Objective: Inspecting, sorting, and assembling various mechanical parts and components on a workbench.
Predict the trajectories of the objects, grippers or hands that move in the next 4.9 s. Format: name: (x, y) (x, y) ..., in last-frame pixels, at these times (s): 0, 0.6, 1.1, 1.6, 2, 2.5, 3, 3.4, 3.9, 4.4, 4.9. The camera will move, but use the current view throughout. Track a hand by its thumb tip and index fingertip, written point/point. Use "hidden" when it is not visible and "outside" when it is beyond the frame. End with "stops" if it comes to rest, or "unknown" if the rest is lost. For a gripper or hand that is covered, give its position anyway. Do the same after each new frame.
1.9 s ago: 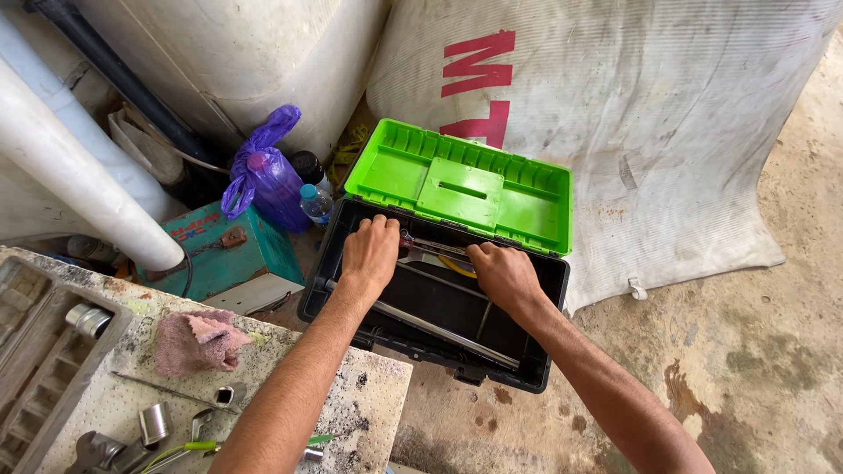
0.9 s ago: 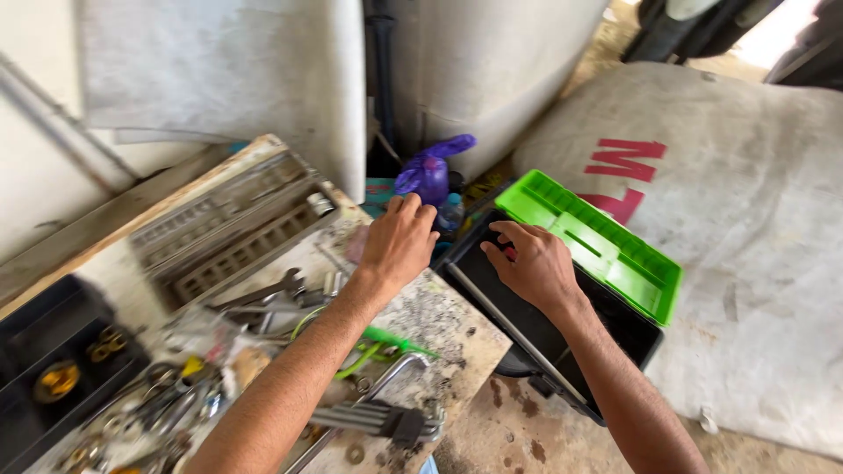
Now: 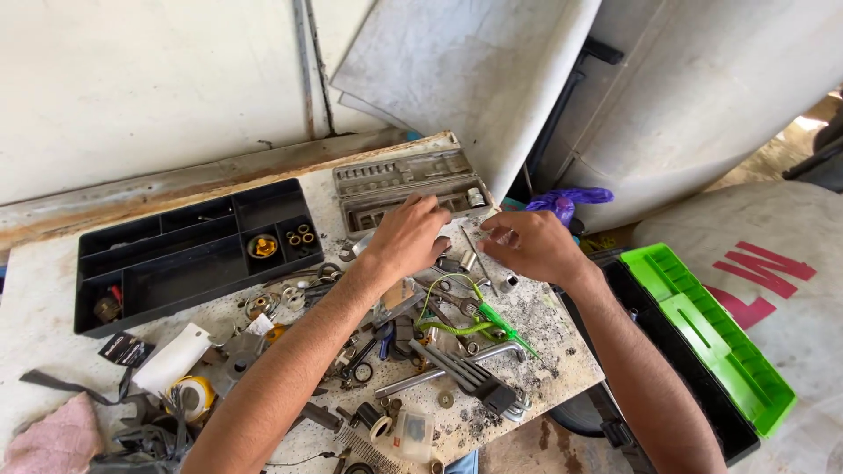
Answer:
clear plastic parts bag with red lettering: (395, 290) (390, 281) (371, 273) (359, 246) (345, 214) (322, 216) (283, 230) (284, 235) (292, 251) stops
left hand: (446, 246)/(443, 222) (381, 269)/(377, 247) (351, 264)/(339, 236) (333, 256)/(308, 232) (337, 272)/(336, 260) (290, 264)/(293, 253) (266, 245)/(276, 236) (271, 249)/(282, 245) (283, 260)/(283, 250) (263, 261)/(253, 252) (269, 264)/(262, 254)
right hand: (481, 246)/(486, 227) (401, 278)/(399, 258) (394, 291)/(388, 265) (387, 254)/(389, 247) (362, 230)/(361, 221) (335, 241)/(326, 236) (312, 244)/(307, 245) (310, 242)/(323, 224) (297, 266)/(300, 258) (311, 256)/(316, 254) (305, 272)/(286, 261)

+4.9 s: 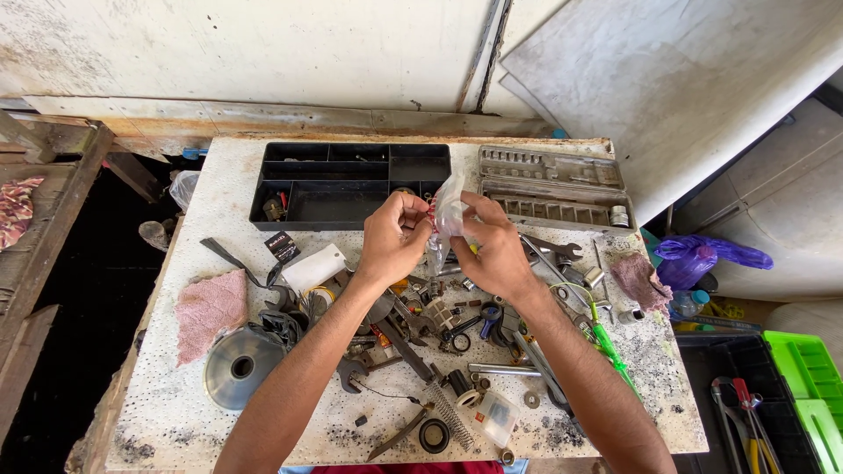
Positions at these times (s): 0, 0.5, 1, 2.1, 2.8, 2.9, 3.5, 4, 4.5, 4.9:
clear plastic parts bag with red lettering: (447, 216) (444, 220) (460, 226) (452, 203) (444, 202) (444, 204) (446, 214) (436, 221) (433, 221) (430, 225)
left hand: (427, 221)/(425, 210) (416, 223)/(412, 212) (444, 248)/(447, 232) (430, 228)/(434, 224) (430, 217)/(431, 210) (431, 210)/(435, 206) (431, 227)/(436, 225) (419, 237)/(423, 233) (413, 234)/(419, 234) (420, 240)/(415, 227)
right hand: (458, 240)/(448, 224) (454, 246)/(452, 242) (447, 235)/(447, 226) (462, 230)/(456, 222) (473, 239)/(471, 228) (477, 233)/(472, 223) (488, 211)/(490, 205) (478, 212)/(477, 211) (462, 237)/(453, 235) (455, 232)/(454, 230)

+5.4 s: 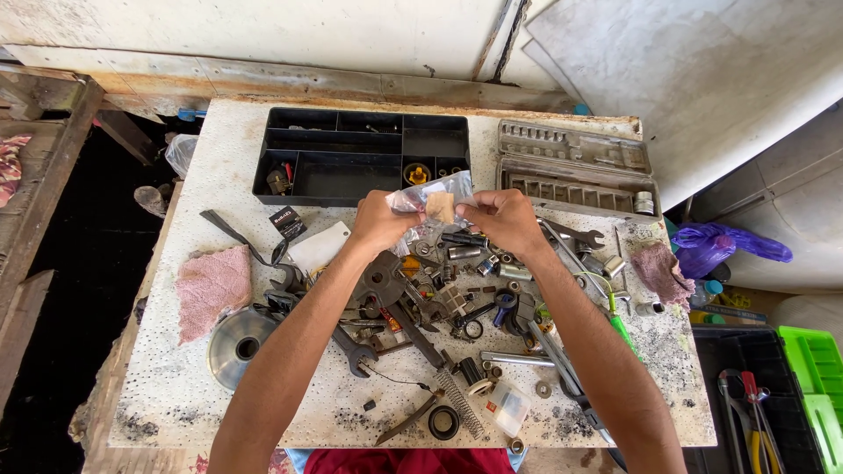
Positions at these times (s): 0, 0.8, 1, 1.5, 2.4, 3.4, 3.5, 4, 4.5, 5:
clear plastic parts bag with red lettering: (432, 205) (427, 204) (430, 204) (434, 202) (435, 194) (438, 171) (446, 179) (450, 185) (451, 182) (453, 174)
left hand: (425, 221)/(418, 211) (425, 222)/(421, 210) (426, 225)/(422, 209) (421, 215)/(419, 200) (418, 201)/(419, 189) (430, 194)/(425, 200) (437, 199)/(434, 201) (444, 209)/(440, 201) (438, 205)/(441, 205) (437, 204)/(439, 203)
right hand: (460, 210)/(462, 210) (461, 206)/(458, 196) (463, 203)/(460, 193) (473, 199)/(470, 191) (468, 203)/(466, 195) (463, 206)/(461, 194) (461, 203)/(459, 194) (463, 195)/(460, 188) (460, 199)/(459, 190) (473, 191)/(470, 184)

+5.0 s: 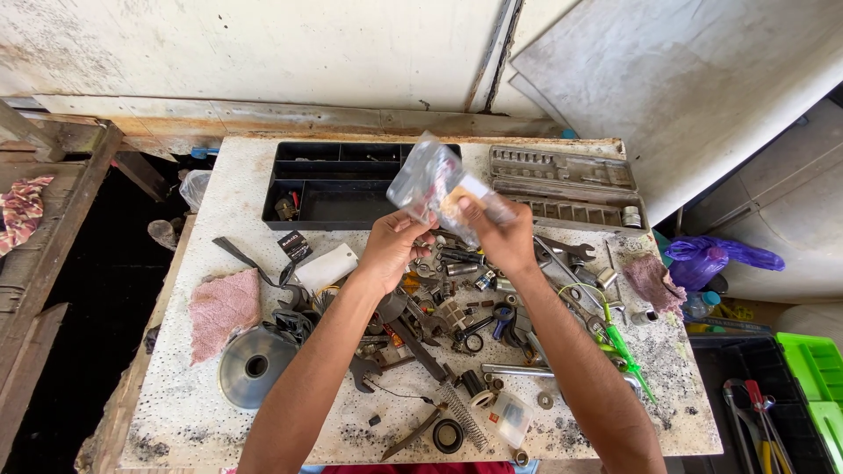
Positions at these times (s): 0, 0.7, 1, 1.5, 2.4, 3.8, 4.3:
clear plastic parts bag with red lettering: (445, 192) (483, 187) (487, 193) (535, 215) (684, 244) (642, 246) (642, 246)
left hand: (433, 221)/(435, 220) (428, 240)/(420, 233) (457, 233)/(447, 214) (526, 217)/(520, 202) (620, 230)/(622, 217) (623, 233)/(626, 217) (539, 212)/(536, 194)
right hand: (465, 207)/(463, 201) (497, 194)/(495, 188) (507, 197)/(500, 197) (551, 226)/(551, 225) (690, 243)/(691, 237) (679, 227)/(691, 224) (601, 206)/(610, 196)

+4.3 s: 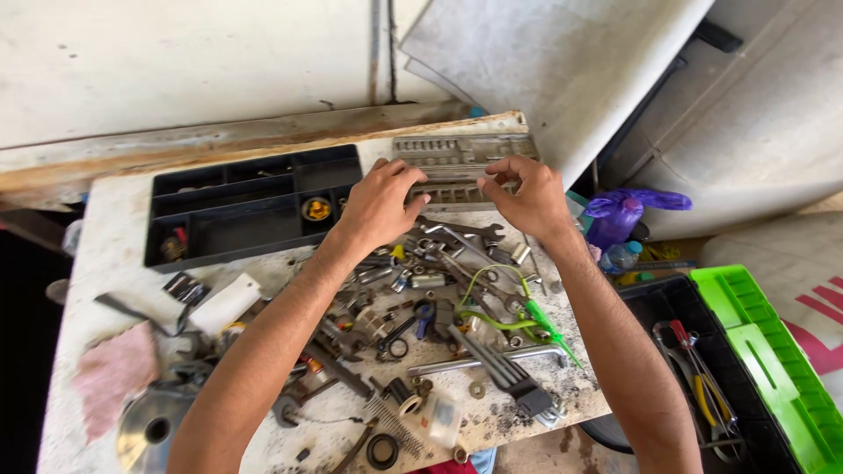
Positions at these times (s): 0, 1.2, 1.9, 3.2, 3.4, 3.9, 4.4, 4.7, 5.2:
small crumpled mauve rag: (564, 245) (564, 245) (564, 245) (564, 245) (564, 245) (564, 245) (562, 234) (587, 226) (458, 196)
tiny metal part: hidden hidden (342, 236) (383, 234) (434, 231) (533, 212) (549, 212) (547, 206) (436, 182)
left hand: (425, 200)/(420, 182) (303, 269)/(306, 260) (307, 249)/(299, 228) (382, 239)/(373, 230) (435, 239)/(423, 229) (536, 215)/(534, 206) (550, 215)/(550, 207) (545, 212)/(551, 202) (437, 186)/(429, 177)
right hand: (483, 182)/(492, 171) (350, 275)/(347, 269) (354, 227)/(345, 220) (392, 231)/(389, 236) (445, 225)/(444, 234) (556, 244)/(563, 241) (568, 248)/(570, 237) (594, 228)/(590, 225) (460, 194)/(453, 177)

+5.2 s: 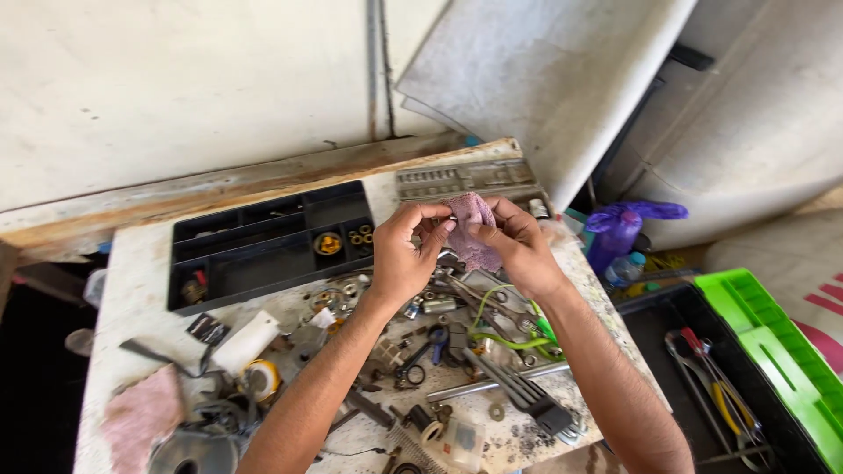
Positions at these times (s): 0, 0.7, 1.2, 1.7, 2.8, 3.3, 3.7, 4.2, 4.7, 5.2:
small crumpled mauve rag: (473, 230) (388, 222) (378, 221) (373, 227) (379, 236) (415, 239) (515, 254) (544, 294) stops
tiny metal part: (452, 219) (379, 218) (363, 215) (357, 226) (364, 227) (394, 222) (476, 227) (518, 239) (486, 238) (383, 242)
left hand: (452, 223)/(445, 215) (368, 232)/(372, 220) (360, 219)/(352, 210) (357, 225)/(345, 224) (365, 233)/(344, 214) (393, 230)/(383, 209) (475, 231)/(479, 230) (515, 241)/(520, 237) (483, 243)/(478, 228) (386, 256)/(371, 236)
right hand: (475, 228)/(466, 213) (387, 212)/(387, 208) (389, 206)/(381, 194) (375, 220)/(377, 216) (381, 216)/(393, 220) (425, 214)/(419, 205) (520, 232)/(513, 224) (538, 255)/(542, 249) (493, 241)/(492, 243) (390, 246)/(389, 245)

